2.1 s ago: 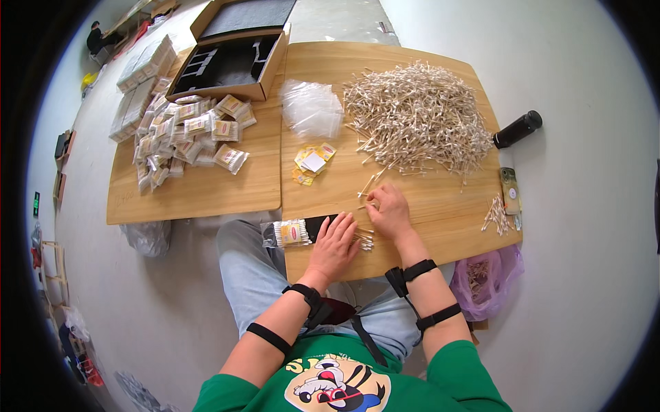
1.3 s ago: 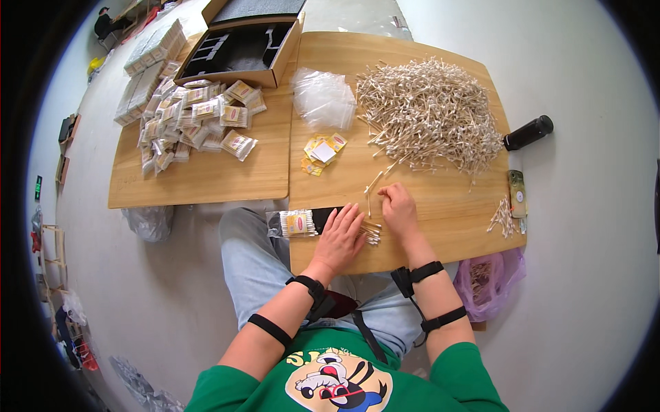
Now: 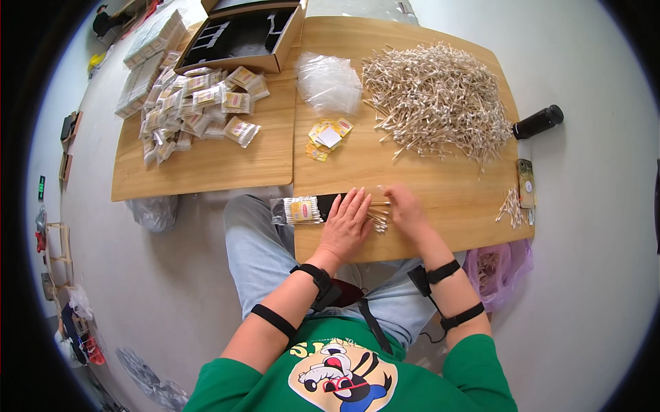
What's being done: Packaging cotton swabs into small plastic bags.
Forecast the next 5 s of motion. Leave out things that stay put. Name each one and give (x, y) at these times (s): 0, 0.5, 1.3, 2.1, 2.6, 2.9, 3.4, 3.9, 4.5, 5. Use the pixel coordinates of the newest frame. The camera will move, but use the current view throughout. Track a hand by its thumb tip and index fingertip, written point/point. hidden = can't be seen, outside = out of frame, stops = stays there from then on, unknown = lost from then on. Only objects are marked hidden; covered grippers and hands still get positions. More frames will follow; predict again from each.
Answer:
wooden cotton swab: hidden hidden hidden (419, 210) (413, 210) (397, 203) hidden hidden hidden hidden
left hand: (370, 220)/(368, 196) (367, 223)/(368, 204) (358, 223)/(362, 206) (363, 228)/(362, 198) (367, 232)/(367, 207) stops
right hand: (388, 203)/(383, 197) (476, 198)/(480, 184) (379, 220)/(383, 219) (435, 209)/(437, 209) (440, 209)/(446, 203) (404, 210)/(408, 207) (472, 189)/(477, 188) (390, 161)/(392, 150) (413, 195)/(410, 190) (389, 183)/(392, 178)

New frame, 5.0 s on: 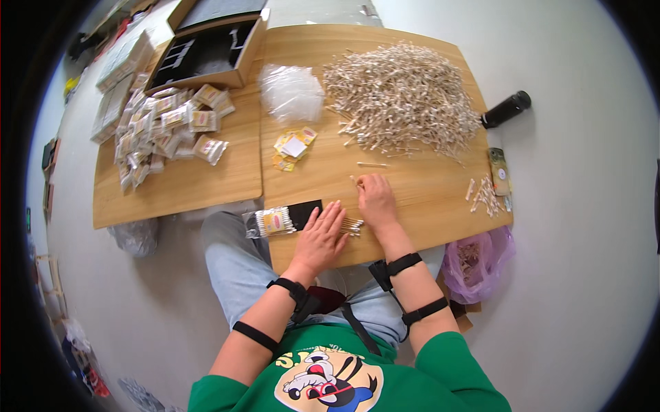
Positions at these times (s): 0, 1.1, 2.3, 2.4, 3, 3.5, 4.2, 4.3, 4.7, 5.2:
right hand: (361, 186)/(363, 180) (406, 163)/(409, 158) (389, 187)/(394, 187) (385, 191)/(390, 191) (393, 178)/(398, 174) (359, 225)/(361, 223) (368, 208)/(371, 207) (366, 208)/(369, 206) (373, 219)/(372, 215) (375, 220)/(378, 218)

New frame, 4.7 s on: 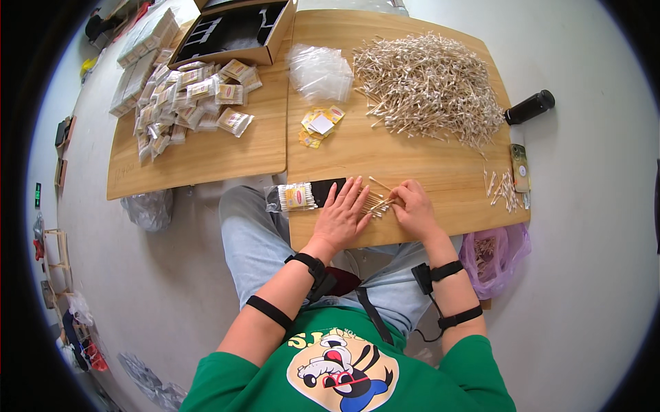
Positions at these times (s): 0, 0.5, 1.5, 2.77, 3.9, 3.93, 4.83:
bunch of cotton swabs: (375, 204) (374, 204) (374, 203) (381, 197) (368, 195) (367, 195) (319, 193)
right hand: (396, 203)/(395, 198) (398, 204)/(401, 202) (406, 190)/(405, 181) (400, 178)/(390, 168) (374, 207)/(380, 181) (373, 207)/(379, 181) (322, 203)/(323, 176)

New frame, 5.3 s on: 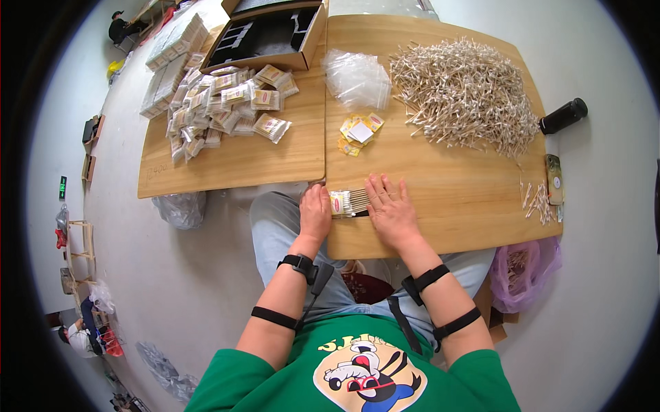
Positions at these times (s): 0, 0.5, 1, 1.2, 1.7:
bunch of cotton swabs: (358, 201) (354, 201) (339, 202) (332, 202) (333, 204)
left hand: (324, 190)/(322, 188) (324, 188)/(321, 187) (315, 186)/(319, 198) (309, 188)/(313, 198) (389, 214)/(390, 195)
right hand: (369, 207)/(369, 181) (357, 212)/(364, 183) (343, 222)/(358, 184) (335, 222)/(352, 184) (426, 152)/(434, 126)

